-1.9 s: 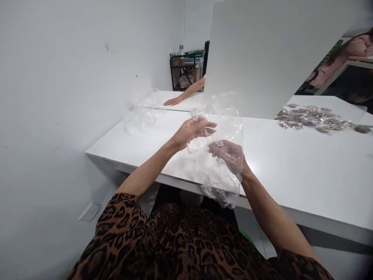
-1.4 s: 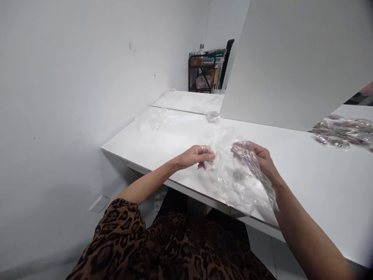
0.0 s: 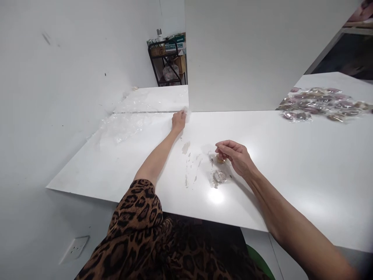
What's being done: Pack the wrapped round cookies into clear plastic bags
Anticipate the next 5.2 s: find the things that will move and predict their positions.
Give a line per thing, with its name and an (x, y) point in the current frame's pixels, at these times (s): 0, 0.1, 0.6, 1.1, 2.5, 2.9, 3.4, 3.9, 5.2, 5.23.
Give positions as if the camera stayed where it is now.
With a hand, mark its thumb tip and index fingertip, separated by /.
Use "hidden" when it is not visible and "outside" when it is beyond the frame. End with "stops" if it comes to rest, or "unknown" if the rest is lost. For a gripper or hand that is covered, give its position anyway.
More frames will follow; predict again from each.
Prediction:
clear plastic bag: (185, 114) (188, 119) (217, 153) (226, 155) (217, 158) (211, 164) (243, 117) (251, 130) hidden hidden
left hand: (185, 114)/(186, 112) (186, 115)/(186, 113) (209, 139)/(209, 143) (221, 163)/(207, 135) (206, 143)/(208, 150) (204, 115)/(204, 127) (217, 54)/(233, 67) (240, 51)/(237, 75) unknown
right hand: (218, 146)/(217, 147) (219, 145)/(218, 144) (220, 146)/(220, 140) (246, 127)/(241, 132) (249, 129)/(244, 132) (230, 134)/(224, 137) (232, 132)/(220, 136) (241, 130)/(225, 138) (252, 133)/(227, 135) (253, 133)/(226, 135)

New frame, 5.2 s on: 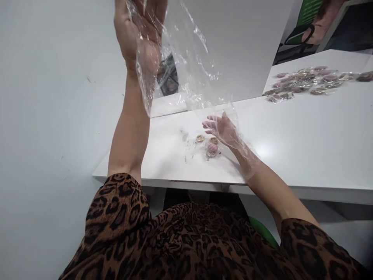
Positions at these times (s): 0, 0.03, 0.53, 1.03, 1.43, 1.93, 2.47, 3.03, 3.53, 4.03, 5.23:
clear plastic bag: (187, 73) (186, 71) (212, 131) (203, 136) (146, 100) (135, 112) (135, 112) hidden hidden hidden hidden
wrapped brown round cookie: (214, 141) (214, 141) (214, 141) (214, 141) (214, 141) (214, 141) (216, 141) (219, 143) (234, 141) (227, 157) (243, 143)
wrapped pink round cookie: (213, 149) (213, 149) (213, 149) (213, 149) (213, 149) (213, 149) (213, 149) (213, 149) (213, 149) hidden (241, 148)
wrapped golden round cookie: (200, 139) (200, 139) (200, 139) (200, 139) (200, 139) (200, 139) (202, 139) (194, 135) (193, 134) (209, 156) (209, 152)
right hand: (220, 112)/(209, 119) (220, 112)/(208, 119) (215, 119)/(217, 118) (212, 126)/(211, 122) (211, 126)/(210, 121) (215, 129)/(218, 127) (211, 143)/(219, 138) (215, 146)/(221, 143) (228, 145)/(235, 141) (224, 162)/(231, 159) (239, 150)/(247, 139)

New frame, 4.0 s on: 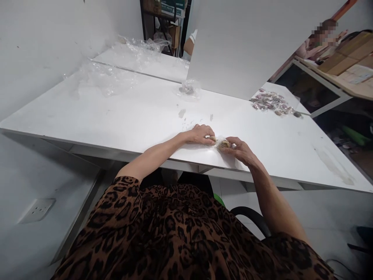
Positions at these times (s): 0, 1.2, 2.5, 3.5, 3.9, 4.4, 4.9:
clear plastic bag: (188, 89) (188, 89) (188, 89) (188, 89) (188, 89) (190, 89) (205, 100)
wrapped brown round cookie: (224, 144) (235, 135) hidden hidden hidden hidden hidden
wrapped pale round cookie: hidden (212, 139) (210, 136) (269, 98) hidden hidden hidden
wrapped golden round cookie: (212, 139) (212, 135) (210, 131) (269, 94) hidden hidden hidden
left hand: (215, 145)/(212, 143) (213, 144)/(218, 135) (216, 137)/(217, 129) (216, 131)/(215, 119) (214, 129)/(216, 121) (207, 120)/(212, 115) (191, 98)/(189, 92)
right hand: (220, 148)/(222, 146) (231, 140)/(235, 132) (260, 94)/(260, 100) (271, 96)/(273, 95) (225, 111)/(227, 111) (191, 94)/(196, 90) (214, 91)/(219, 91)

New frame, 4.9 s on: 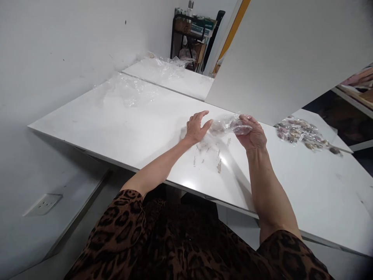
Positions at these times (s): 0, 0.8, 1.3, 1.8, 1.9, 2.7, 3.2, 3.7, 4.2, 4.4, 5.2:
clear plastic bag: (227, 125) (227, 133) (235, 141) (234, 139) (232, 131) (217, 139) (223, 143) (214, 143) (222, 143) (218, 143) (235, 114)
left hand: (212, 120)/(210, 113) (215, 128)/(210, 122) (218, 135)/(214, 142) unknown
right hand: (239, 118)/(245, 118) (251, 120)/(242, 129) (268, 118)/(261, 130) (262, 121)/(265, 121) (251, 122)/(257, 122) (227, 130)/(226, 132) (224, 135)/(222, 130) (229, 130)/(226, 131) (227, 135)/(230, 134) (221, 134)/(221, 132) (241, 121)/(233, 130)

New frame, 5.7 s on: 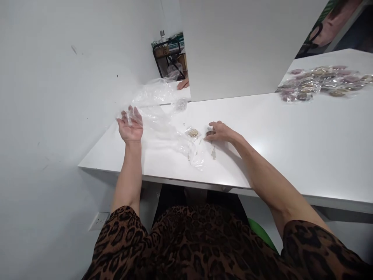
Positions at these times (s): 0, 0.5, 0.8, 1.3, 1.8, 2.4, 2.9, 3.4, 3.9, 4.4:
clear plastic bag: (163, 128) (163, 139) (163, 140) (163, 141) (164, 141) (160, 148) (150, 125) (136, 93) (141, 100) (141, 100)
clear plastic bag with cookies: (181, 104) (181, 104) (181, 104) (181, 104) (181, 104) (181, 104) (181, 104) (181, 104) (181, 104) (199, 133)
wrapped dark round cookie: (210, 134) (172, 135) (167, 138) (219, 132) hidden hidden hidden hidden hidden hidden
wrapped golden round cookie: (193, 133) (193, 133) (188, 136) (239, 135) hidden hidden hidden hidden hidden hidden
left hand: (115, 113)/(126, 110) (130, 130)/(138, 127) (130, 130)/(138, 127) (129, 131)/(136, 128) (130, 131)/(137, 128) (176, 149)/(176, 139) (151, 115)/(149, 116) (131, 83)/(138, 84) (182, 114)/(180, 116) (189, 132)/(195, 126)
right hand: (205, 139)/(207, 131) (196, 128)/(205, 127) (185, 136)/(191, 135) (232, 127)/(240, 125) (251, 102)/(257, 104) (178, 150)/(180, 149) (180, 142)/(183, 141) (181, 141)/(182, 143) (182, 138)/(183, 140) (196, 129)/(200, 123)

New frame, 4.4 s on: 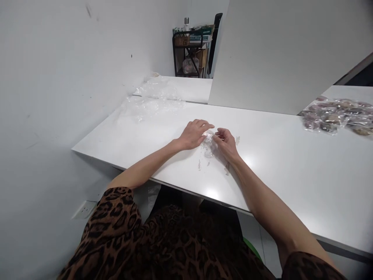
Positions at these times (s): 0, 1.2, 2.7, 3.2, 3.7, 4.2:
clear plastic bag with cookies: (210, 138) (227, 136) (219, 128) (222, 139) (214, 135) (214, 137)
left hand: (205, 138)/(212, 132) (208, 123)/(214, 129) (204, 132)/(196, 124) (207, 133)/(202, 129) (195, 125)/(186, 117) (201, 140)/(190, 124)
right hand: (213, 136)/(217, 130) (247, 124)/(243, 127) (282, 117)/(285, 114) (227, 133)/(227, 134) (205, 153)/(205, 155) (206, 153)/(204, 153)

